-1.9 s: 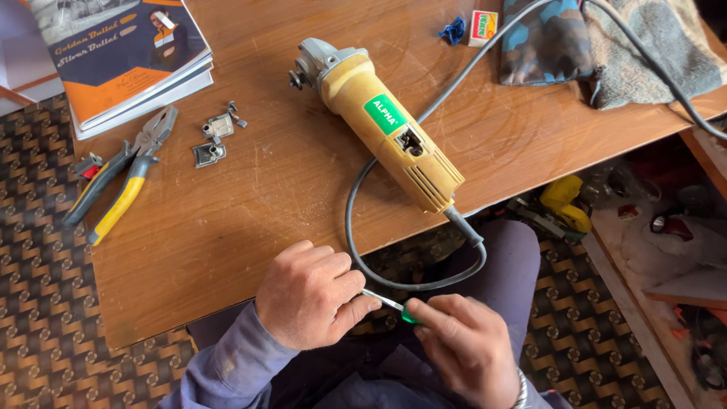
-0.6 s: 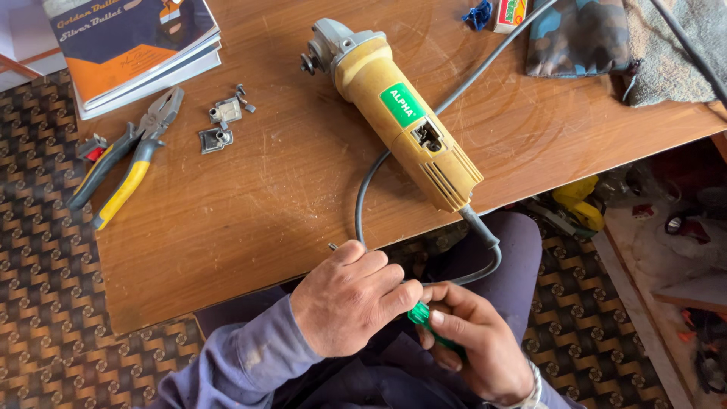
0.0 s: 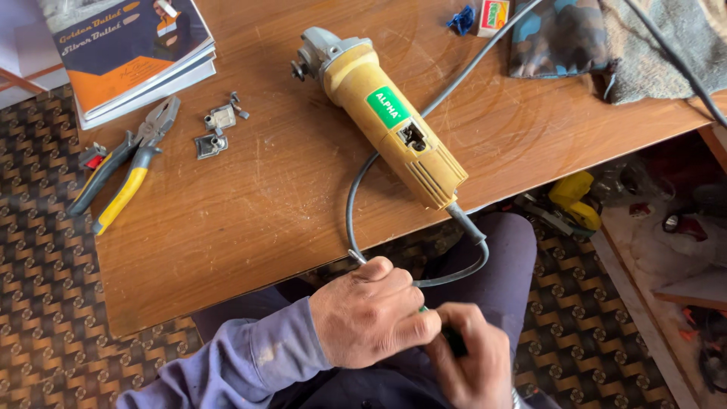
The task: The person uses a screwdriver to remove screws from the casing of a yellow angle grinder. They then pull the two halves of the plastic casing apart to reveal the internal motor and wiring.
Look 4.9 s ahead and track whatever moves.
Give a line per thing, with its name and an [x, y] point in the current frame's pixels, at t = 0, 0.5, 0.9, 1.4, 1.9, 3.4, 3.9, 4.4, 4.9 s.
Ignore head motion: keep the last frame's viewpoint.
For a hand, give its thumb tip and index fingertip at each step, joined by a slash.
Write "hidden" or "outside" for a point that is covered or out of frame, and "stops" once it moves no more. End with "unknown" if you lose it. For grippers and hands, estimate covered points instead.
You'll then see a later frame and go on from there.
green-handled screwdriver: [424, 310] [520, 265] [496, 250] [501, 248] [512, 239] [532, 232] [516, 241] [527, 236] [518, 243]
left hand: [420, 327]/[428, 317] [468, 247]/[474, 180] [456, 191]/[440, 132] [461, 177]/[440, 129] [468, 170]/[441, 133] [462, 170]/[435, 129] [463, 171]/[436, 131] [460, 170]/[434, 129] [455, 169]/[431, 129]
right hand: [430, 330]/[439, 320] [539, 293]/[532, 258] [519, 273]/[507, 244] [532, 261]/[493, 239] [509, 268]/[519, 223] [565, 266]/[600, 229] [570, 255]/[521, 262] [578, 262]/[561, 238] [534, 270]/[568, 238]

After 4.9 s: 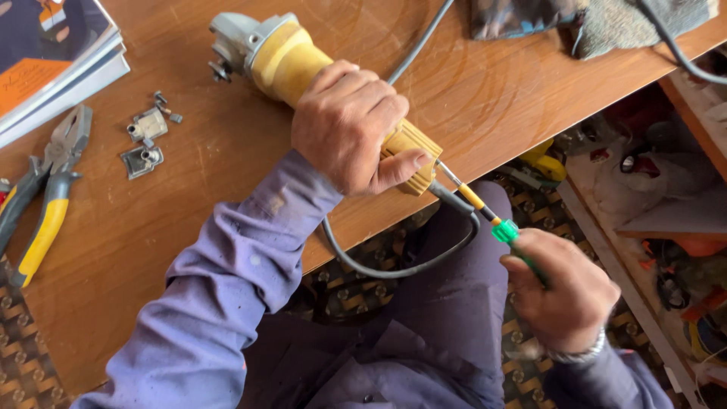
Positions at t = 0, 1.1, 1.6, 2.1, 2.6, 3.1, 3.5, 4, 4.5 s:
green-handled screwdriver: [498, 224] [502, 215] [494, 220] [500, 220] [504, 221] [502, 224] [495, 221] [498, 220] [508, 212]
right hand: [518, 251]/[546, 213] [528, 251]/[530, 218] [547, 229]/[505, 223] [550, 232]/[527, 209] [544, 246]/[565, 214] [516, 252]/[542, 235] [528, 247]/[523, 219] [554, 238]/[546, 210] [569, 232]/[571, 205]

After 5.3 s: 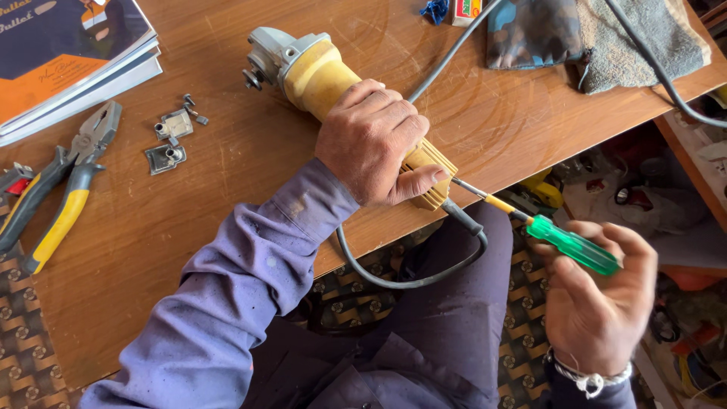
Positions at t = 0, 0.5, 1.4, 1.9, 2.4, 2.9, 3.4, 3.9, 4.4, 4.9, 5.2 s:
green-handled screwdriver: [529, 220] [520, 231] [525, 226] [527, 229] [518, 235] [510, 236] [520, 228] [582, 218] [479, 140] [466, 177] [461, 173]
yellow angle grinder: [351, 114] [351, 115] [354, 113] [365, 114] [382, 118] [382, 118] [376, 122] [372, 120] [365, 119] [386, 110] [378, 114]
left hand: [451, 178]/[416, 129] [452, 177]/[416, 130] [452, 178]/[418, 131] [455, 172]/[428, 127] [518, 303]/[517, 251] [530, 284]/[500, 212] [522, 270]/[491, 213] [508, 258]/[463, 176] [488, 263]/[464, 216] [494, 279]/[469, 244] [490, 280]/[465, 252]
right hand: [572, 257]/[599, 232] [583, 252]/[585, 233] [584, 255]/[595, 233] [561, 269]/[590, 246] [547, 267]/[563, 243] [532, 266]/[536, 233] [542, 258]/[531, 222] [557, 227]/[558, 199] [465, 172]/[465, 162] [446, 203]/[456, 193] [440, 201]/[452, 190]

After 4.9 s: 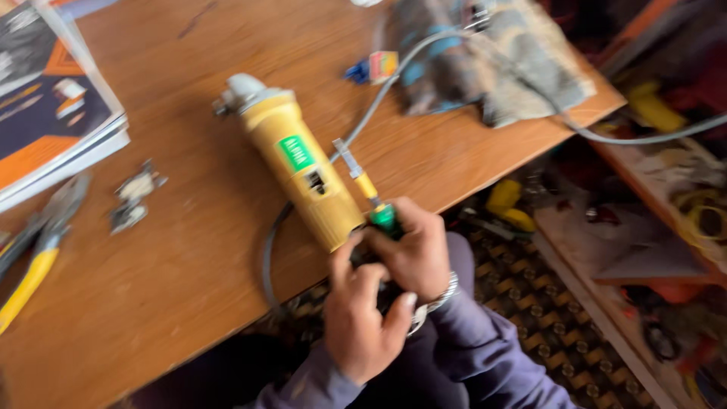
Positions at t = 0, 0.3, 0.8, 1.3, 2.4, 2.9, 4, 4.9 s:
green-handled screwdriver: [378, 207] [376, 205] [382, 216] [403, 237] [388, 241] [392, 238] [396, 223] [392, 290]
yellow angle grinder: [291, 159] [286, 163] [280, 163] [282, 164] [289, 162] [296, 165] [295, 165] [224, 188]
left hand: [409, 295]/[382, 265] [407, 296]/[381, 273] [402, 299]/[368, 266] [405, 314]/[372, 274] [394, 304]/[369, 274] [396, 303]/[367, 279] [391, 298]/[363, 274] [312, 335]/[298, 324]
right hand: [364, 231]/[372, 222] [362, 231]/[370, 220] [359, 236]/[367, 224] [372, 253]/[377, 245] [370, 265]/[376, 258] [363, 258]/[365, 240] [364, 247]/[369, 237] [345, 314]/[357, 306]

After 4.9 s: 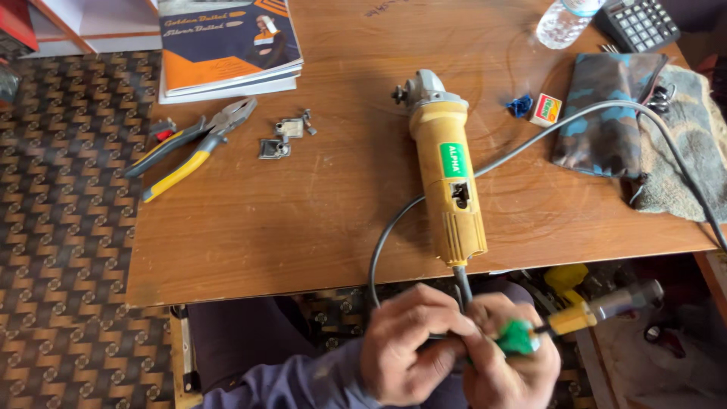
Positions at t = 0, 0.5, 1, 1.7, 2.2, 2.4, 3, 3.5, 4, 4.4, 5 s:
green-handled screwdriver: [534, 332] [360, 236] [465, 359] [468, 335] [466, 336] [472, 338] [477, 332] [474, 332] [497, 337] [497, 334] [508, 341]
yellow angle grinder: [444, 164] [444, 164] [444, 164] [493, 185] [485, 183] [480, 182] [464, 177] [471, 171] stops
left hand: [456, 337]/[458, 322] [308, 223]/[307, 222] [396, 244]/[389, 217] [499, 223]/[457, 185] [497, 229]/[461, 197] [497, 233]/[456, 196] [492, 252]/[448, 191] [504, 212]/[485, 181] [508, 207]/[485, 175] stops
right hand: [471, 330]/[488, 329] [332, 259]/[332, 247] [454, 389]/[457, 347] [476, 365]/[461, 326] [481, 355]/[456, 331] [486, 356]/[459, 332] [506, 360]/[474, 331] [475, 364]/[474, 338] [518, 364]/[483, 345] [491, 362]/[496, 331] [496, 360]/[506, 338]

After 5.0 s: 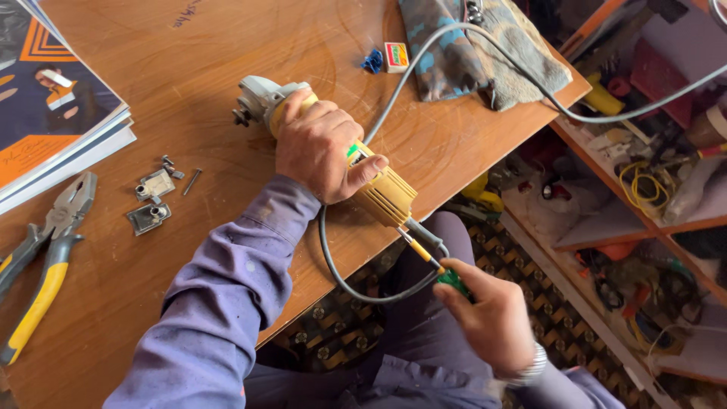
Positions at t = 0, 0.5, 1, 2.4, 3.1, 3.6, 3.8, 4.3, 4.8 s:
green-handled screwdriver: [442, 270] [442, 266] [435, 277] [443, 263] [453, 249] [444, 266] [435, 268] [441, 270] [447, 262]
yellow angle grinder: [332, 149] [333, 146] [332, 147] [317, 149] [316, 149] [319, 153] stops
right hand: [441, 292]/[439, 269] [465, 274]/[443, 280] [467, 274]/[437, 286] [458, 284]/[448, 270] [502, 249]/[466, 253] [465, 277]/[463, 257] [456, 298]/[435, 284] [477, 276]/[445, 287] [499, 264]/[464, 261]

